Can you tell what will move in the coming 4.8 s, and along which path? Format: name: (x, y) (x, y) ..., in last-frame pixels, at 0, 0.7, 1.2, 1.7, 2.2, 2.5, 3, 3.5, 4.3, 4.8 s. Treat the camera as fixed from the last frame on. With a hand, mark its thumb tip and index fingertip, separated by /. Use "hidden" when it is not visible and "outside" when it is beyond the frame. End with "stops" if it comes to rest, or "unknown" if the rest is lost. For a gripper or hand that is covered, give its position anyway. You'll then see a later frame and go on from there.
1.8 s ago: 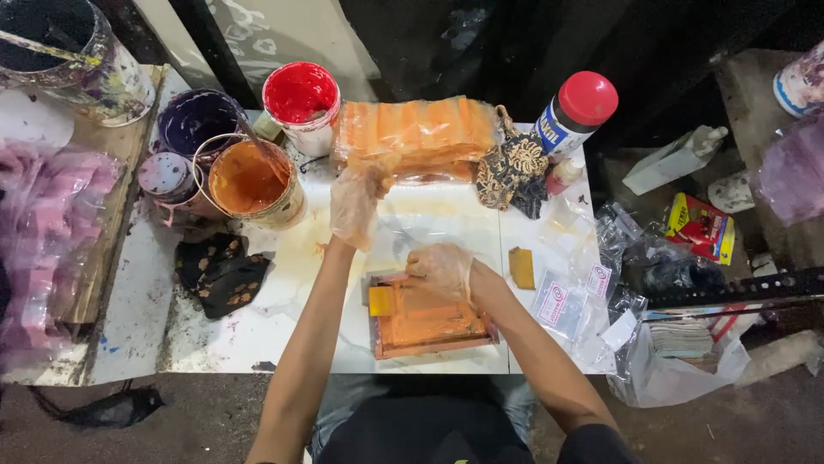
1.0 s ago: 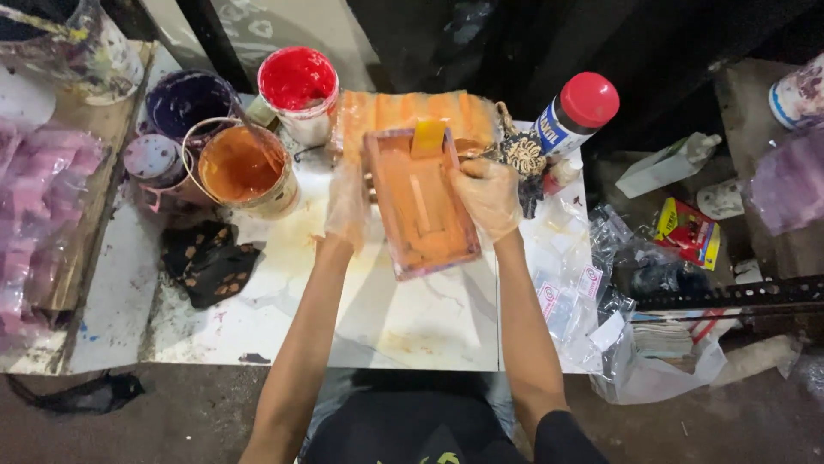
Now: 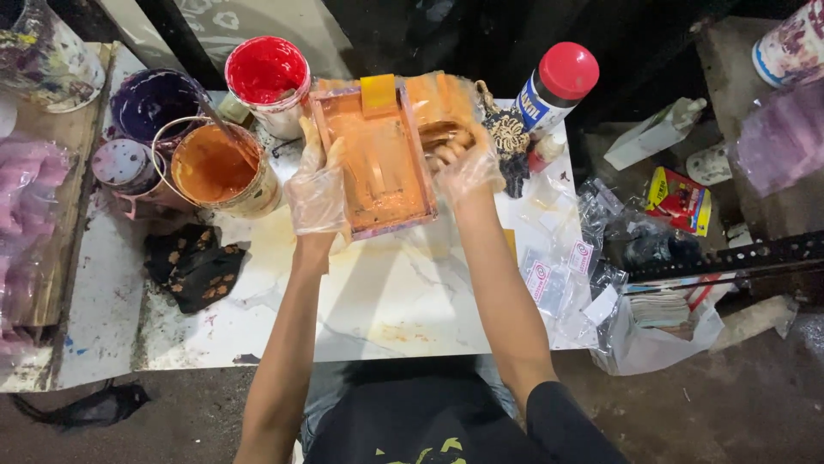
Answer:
small wooden screen-printing frame with orange ink: (373, 160) (390, 171) (396, 143) (363, 200) (338, 223) stops
yellow squeegee card: (377, 94) (398, 106) (429, 87) (389, 150) (353, 180) (346, 183) (344, 183) (339, 181) (324, 195) (348, 261)
left hand: (350, 143)/(312, 119) (364, 154)/(341, 139) (370, 128)/(340, 89) (334, 176)/(309, 137) (311, 206)/(291, 186) (310, 214)/(300, 207) (309, 206)/(304, 203) (302, 223)/(297, 223) (304, 216)/(298, 212) (303, 222)/(300, 219)
right hand: (466, 119)/(468, 143) (452, 97)/(457, 124) (455, 94)/(445, 82) (398, 157)/(394, 148) (362, 185)/(360, 177) (352, 183)/(351, 176) (352, 181)/(348, 175) (345, 183)/(349, 187) (331, 196)/(331, 199) (358, 257)/(362, 264)

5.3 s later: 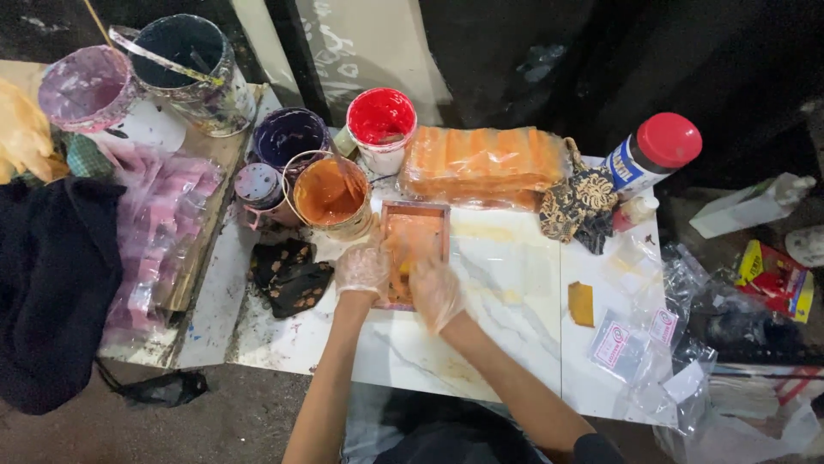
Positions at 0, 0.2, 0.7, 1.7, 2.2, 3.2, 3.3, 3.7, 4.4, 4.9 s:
yellow squeegee card: (406, 269) (406, 278) (408, 277) (412, 249) (413, 288) (408, 243) (404, 238) (415, 295) (411, 260) (413, 295)
right hand: (421, 270)/(421, 278) (420, 281)/(421, 285) (414, 278)/(418, 291) (422, 247)/(425, 254) (423, 289)/(426, 298) (411, 242)/(412, 240) (409, 240)/(408, 238) (426, 295)/(425, 298) (422, 258)/(421, 259) (422, 300)/(423, 308)

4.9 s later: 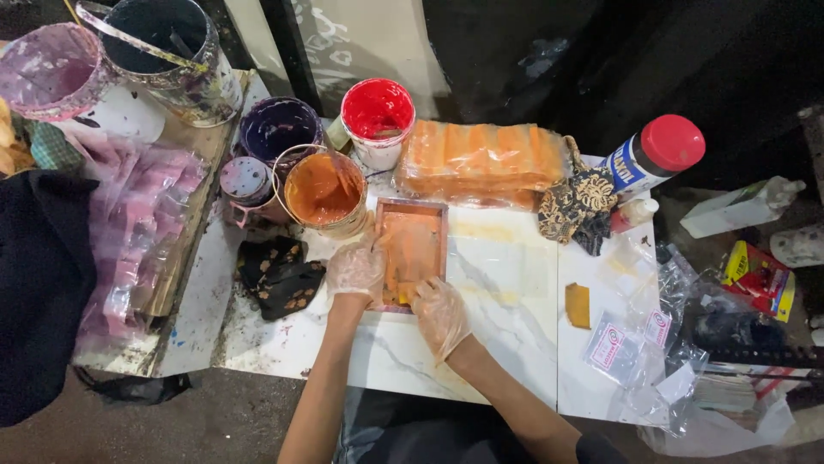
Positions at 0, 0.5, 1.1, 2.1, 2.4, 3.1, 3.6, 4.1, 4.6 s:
small wooden screen-printing frame with orange ink: (411, 255) (409, 256) (411, 255) (407, 258) (404, 259) (410, 261) (436, 216) (482, 199) (479, 232)
yellow squeegee card: (407, 296) (409, 241) (410, 208) (413, 209) (413, 209) (413, 203) (441, 150) (501, 135) (496, 176)
left hand: (377, 249)/(374, 240) (378, 251)/(375, 238) (376, 253)/(375, 242) (382, 245)/(379, 243) (383, 238)/(378, 235) (373, 234)/(359, 219) (398, 202)/(385, 175) (420, 206)/(422, 179) (385, 237)/(382, 250)
right hand: (416, 302)/(417, 310) (412, 243)/(417, 248) (412, 209)/(413, 206) (474, 204)/(454, 201) (474, 207)/(451, 208) (477, 201)/(455, 204) (479, 218)/(483, 208) (523, 214)/(526, 210) (512, 241)/(518, 238)

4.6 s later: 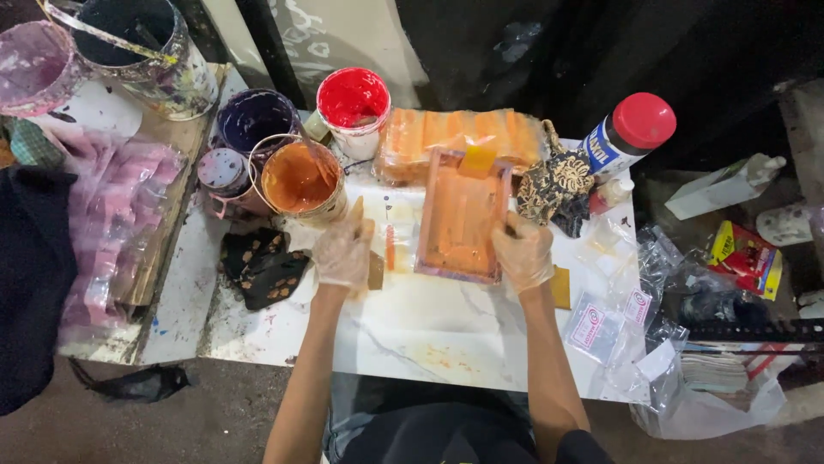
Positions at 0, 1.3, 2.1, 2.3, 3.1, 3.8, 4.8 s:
small wooden screen-printing frame with orange ink: (463, 217) (445, 237) (418, 244) (428, 238) (421, 240) stops
yellow squeegee card: (478, 160) (457, 186) (423, 195) (439, 185) (425, 191) (423, 191) (427, 202)
left hand: (370, 224)/(368, 237) (384, 221)/(380, 220) (383, 214)/(376, 223) (372, 226)/(364, 230) (389, 232)/(377, 226) (384, 234)/(376, 228) (391, 224)/(379, 242)
right hand: (496, 224)/(503, 221) (480, 243)/(478, 244) (450, 254)/(453, 255) (469, 244)/(468, 242) (455, 244)/(456, 245) (448, 239)/(460, 236) (429, 208)/(435, 209)

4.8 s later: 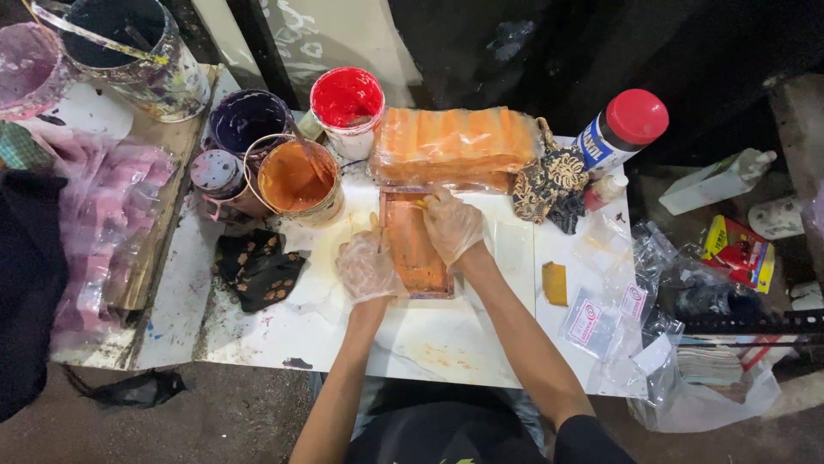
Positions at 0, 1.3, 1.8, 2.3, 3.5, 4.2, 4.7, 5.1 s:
yellow squeegee card: (422, 204) (411, 276) (414, 231) (417, 223) (414, 252) (411, 247) (428, 216) (414, 271)
left hand: (386, 226)/(374, 244) (390, 234)/(380, 238) (389, 237)/(383, 237) (392, 239)/(386, 238) (391, 233)/(386, 234) (392, 231)/(390, 231) (389, 237)/(383, 243) (387, 237)/(380, 239)
right hand: (425, 210)/(430, 210) (422, 276)/(421, 286) (421, 234)/(424, 237) (416, 225)/(422, 230) (424, 259)/(428, 267) (420, 247)/(422, 256) (431, 223)/(435, 223) (418, 275)/(419, 279)

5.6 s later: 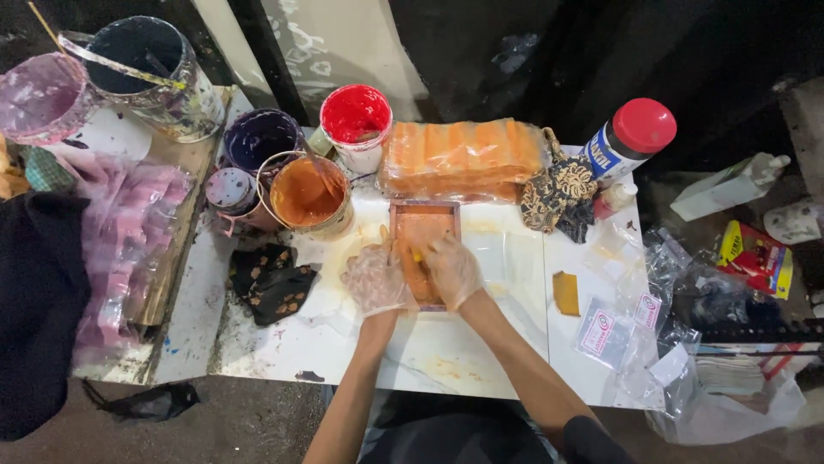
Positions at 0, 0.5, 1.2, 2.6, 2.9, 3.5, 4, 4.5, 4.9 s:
small wooden screen-printing frame with orange ink: (425, 255) (426, 256) (425, 256) (426, 257) (427, 253) (426, 254) (424, 257) (493, 264) (501, 272)
yellow squeegee card: (417, 256) (433, 230) (425, 225) (423, 213) (427, 205) (431, 204) (432, 205) (514, 215) (522, 220)
left hand: (399, 244)/(394, 243) (398, 248)/(392, 248) (393, 252)/(394, 244) (393, 239)/(377, 251) (385, 260)/(386, 261) (388, 235)/(370, 247) (391, 240)/(370, 248) (378, 241)/(371, 243) (389, 247)/(377, 254)
right hand: (425, 255)/(427, 262) (434, 233)/(440, 235) (423, 229)/(424, 226) (429, 211)/(430, 209) (437, 204)/(440, 184) (454, 265)/(463, 257) (459, 275)/(464, 267) (527, 295)/(533, 285) (526, 295)/(533, 289)

